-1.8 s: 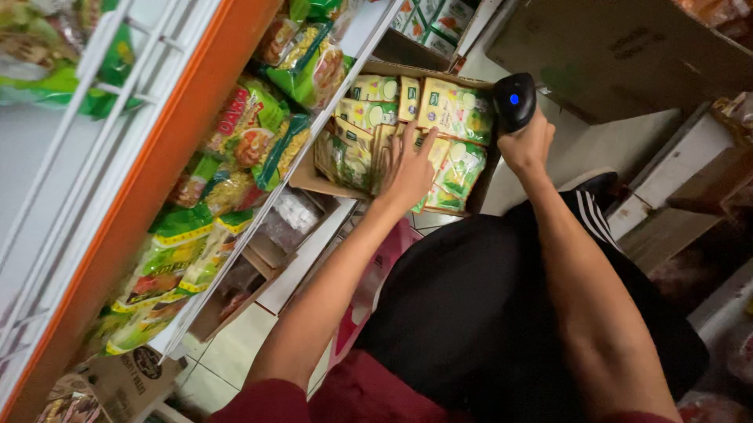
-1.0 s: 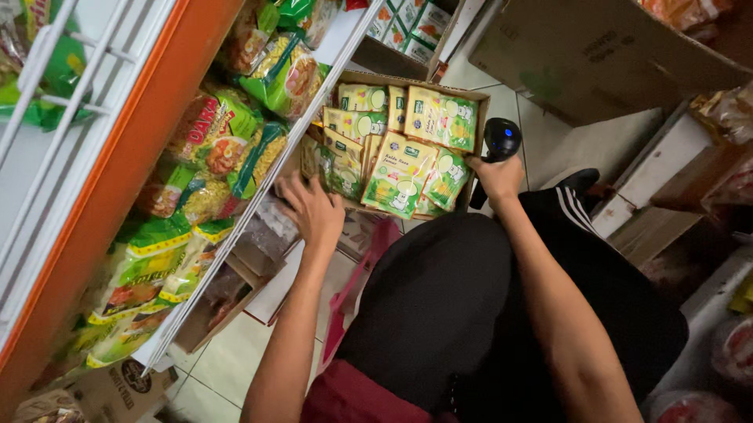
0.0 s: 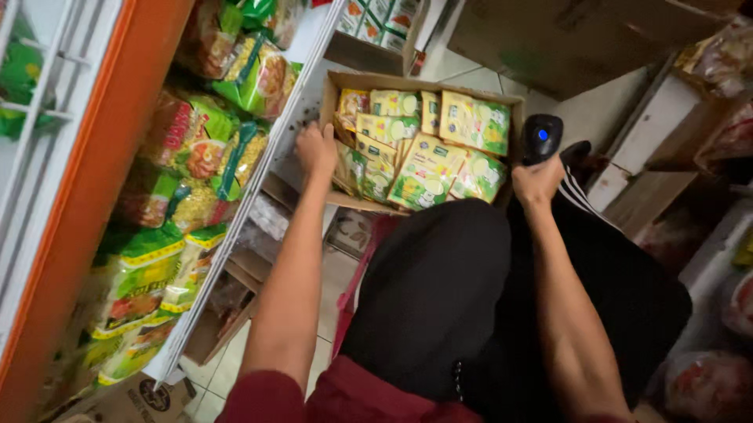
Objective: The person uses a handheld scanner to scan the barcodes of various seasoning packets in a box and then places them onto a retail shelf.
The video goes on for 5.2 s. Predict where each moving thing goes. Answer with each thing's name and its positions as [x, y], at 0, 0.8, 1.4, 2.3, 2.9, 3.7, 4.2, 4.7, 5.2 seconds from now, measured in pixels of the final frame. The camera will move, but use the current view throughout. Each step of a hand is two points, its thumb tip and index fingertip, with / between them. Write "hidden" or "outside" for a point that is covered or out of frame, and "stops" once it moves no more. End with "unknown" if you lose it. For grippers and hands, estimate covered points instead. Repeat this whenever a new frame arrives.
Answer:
black handheld barcode scanner: [541, 137] [589, 165] [582, 157] [517, 91] [511, 95] [515, 105] [498, 96] [514, 130] [504, 138]
small cardboard box of seasoning packets: [418, 145] [483, 138] [483, 128] [418, 132] stops
yellow-green seasoning packets: [426, 173] [426, 173] [426, 173] [426, 173] [426, 173] [457, 156] [479, 106] [471, 131] [462, 125]
left hand: [332, 126]/[321, 127] [416, 81]/[410, 87] [419, 81]/[424, 67] [445, 85]/[447, 84] [457, 104]/[460, 103] [443, 138]/[440, 136] [450, 122]/[448, 124] [433, 140]/[437, 127] [422, 123]/[427, 117]
right hand: [528, 162]/[539, 152] [562, 175]/[579, 176] [560, 169]/[584, 161] [508, 111]/[515, 101] [499, 116]/[510, 106] [507, 130]/[512, 124] [468, 127]/[496, 99] [471, 145]/[483, 140] [466, 153]/[475, 151]

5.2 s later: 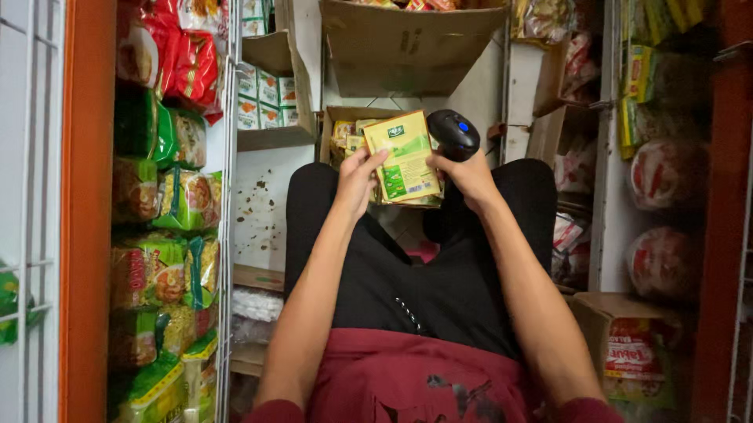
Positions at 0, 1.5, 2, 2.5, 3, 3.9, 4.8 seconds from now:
black handheld barcode scanner: [453, 134] [418, 173] [430, 181] [487, 156] outside outside [493, 128]
yellow-green seasoning packets: [402, 156] [359, 132] [391, 133] [476, 99] outside outside hidden
left hand: [382, 154]/[385, 145] [367, 151]/[362, 142] [375, 147]/[386, 150] [440, 134]/[443, 123] [677, 171]/[689, 114] outside [410, 160]/[414, 155]
right hand: [429, 161]/[435, 155] [420, 198]/[421, 178] [421, 202]/[437, 184] [450, 178]/[485, 145] [703, 198]/[738, 183] outside [480, 152]/[480, 147]

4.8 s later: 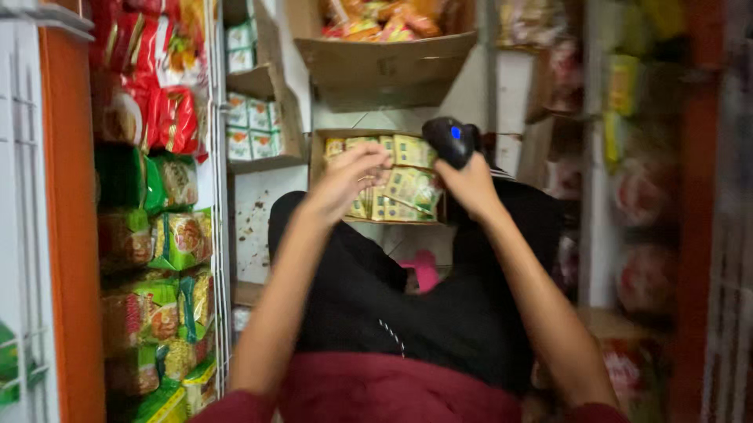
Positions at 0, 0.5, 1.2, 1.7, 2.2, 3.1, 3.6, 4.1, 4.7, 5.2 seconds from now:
black handheld barcode scanner: [449, 141] [422, 136] [407, 123] [415, 123] [365, 181] [393, 144] [413, 141] [538, 156] outside outside
yellow-green seasoning packets: [409, 188] [409, 188] [374, 148] [371, 151] [321, 140] [335, 143] [356, 139] [478, 120] outside outside
left hand: [372, 173]/[377, 169] [405, 154]/[393, 149] [375, 150]/[374, 151] [363, 177]/[360, 157] [328, 159]/[328, 152] [348, 172]/[343, 155] [367, 172]/[361, 153] [454, 163]/[448, 143] [722, 134]/outside outside
right hand: [438, 164]/[439, 160] [421, 158]/[433, 145] [390, 167]/[402, 135] [385, 158]/[387, 130] [366, 203]/[365, 178] [375, 167]/[380, 161] [384, 169]/[390, 152] [494, 168]/[506, 156] outside outside

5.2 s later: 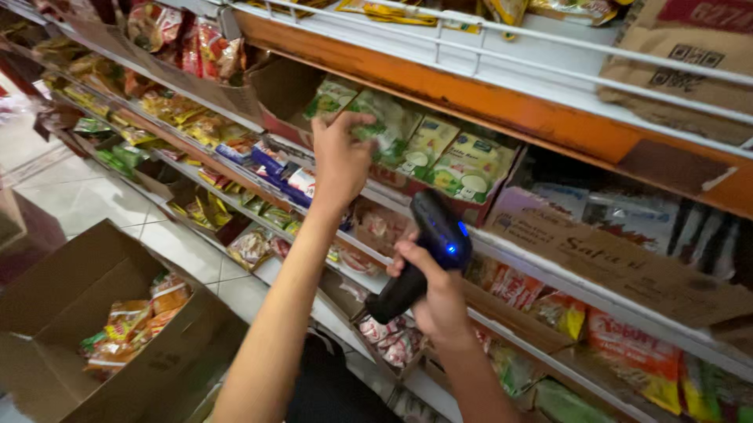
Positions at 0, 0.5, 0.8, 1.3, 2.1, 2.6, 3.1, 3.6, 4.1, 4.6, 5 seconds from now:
black handheld barcode scanner: [439, 233] [369, 269] [252, 348] [249, 381] [229, 380] outside outside outside outside outside outside
yellow-green seasoning packets: [381, 121] [403, 151] stops
yellow-green seasoning packets: hidden hidden hidden [252, 421] outside outside outside outside outside outside outside
left hand: [374, 144]/[365, 116] [345, 171]/[348, 166] [213, 338]/[214, 335] [238, 421]/[236, 416] [258, 410]/[249, 411] outside outside outside outside outside outside
right hand: [404, 249]/[412, 240] [336, 285]/[343, 275] [250, 380]/[246, 355] [269, 387]/[262, 373] [244, 399]/[237, 378] outside outside outside outside outside outside

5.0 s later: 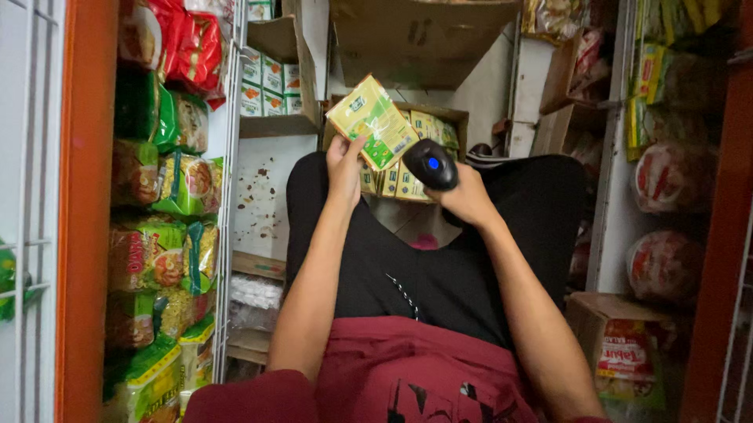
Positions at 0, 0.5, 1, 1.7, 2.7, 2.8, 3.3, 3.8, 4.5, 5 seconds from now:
black handheld barcode scanner: [431, 165] [484, 131] outside outside [477, 138] [472, 138] [467, 133] [473, 115] [488, 108] [462, 95]
yellow-green seasoning packets: [372, 122] [467, 110] [741, 102] outside hidden hidden hidden hidden hidden hidden
yellow-green seasoning packets: hidden hidden hidden hidden [441, 171] [441, 171] [441, 171] [441, 171] [431, 145] [438, 142]
left hand: [360, 138]/[360, 132] [446, 149]/[447, 137] [655, 151]/[658, 73] outside [421, 142]/[419, 143] [417, 155]/[418, 153] [420, 155]/[407, 132] [408, 124]/[404, 112] [414, 145]/[422, 138] [417, 120]/[422, 111]
right hand: [427, 192]/[433, 175] [442, 147]/[450, 145] outside outside [482, 157]/[478, 142] [480, 166]/[475, 150] [477, 153]/[477, 140] [481, 138]/[482, 123] [485, 124]/[490, 113] [446, 123]/[445, 106]

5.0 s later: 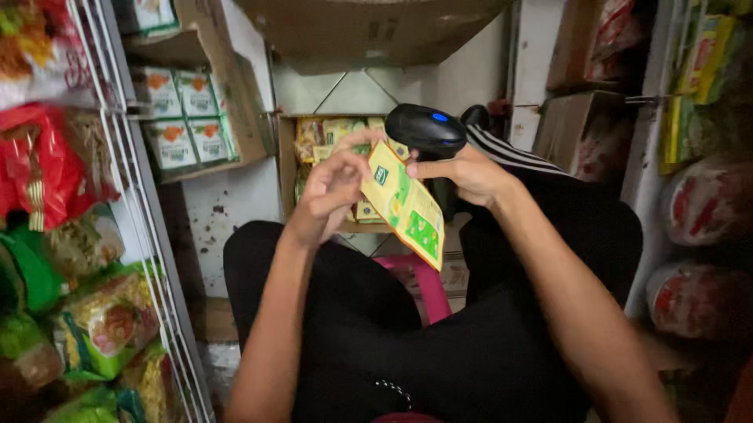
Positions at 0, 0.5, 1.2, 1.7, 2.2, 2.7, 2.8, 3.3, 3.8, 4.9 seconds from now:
black handheld barcode scanner: [425, 129] [436, 97] [454, 161] [461, 196] [432, 219] [436, 245] [460, 238] outside hidden outside
yellow-green seasoning packets: [402, 203] [380, 169] [377, 182] [378, 212] [341, 186] [355, 203] [386, 218] outside hidden hidden
left hand: [364, 191]/[368, 176] [383, 179]/[384, 158] [389, 218]/[378, 185] [391, 253]/[380, 215] [367, 220]/[355, 202] [380, 234]/[364, 216] [399, 253]/[381, 238] outside unknown
right hand: [410, 170]/[407, 145] [404, 139]/[412, 114] [423, 208]/[430, 182] [425, 241]/[436, 220] [428, 250]/[436, 222] [432, 272]/[439, 245] [436, 262]/[442, 245] outside unknown

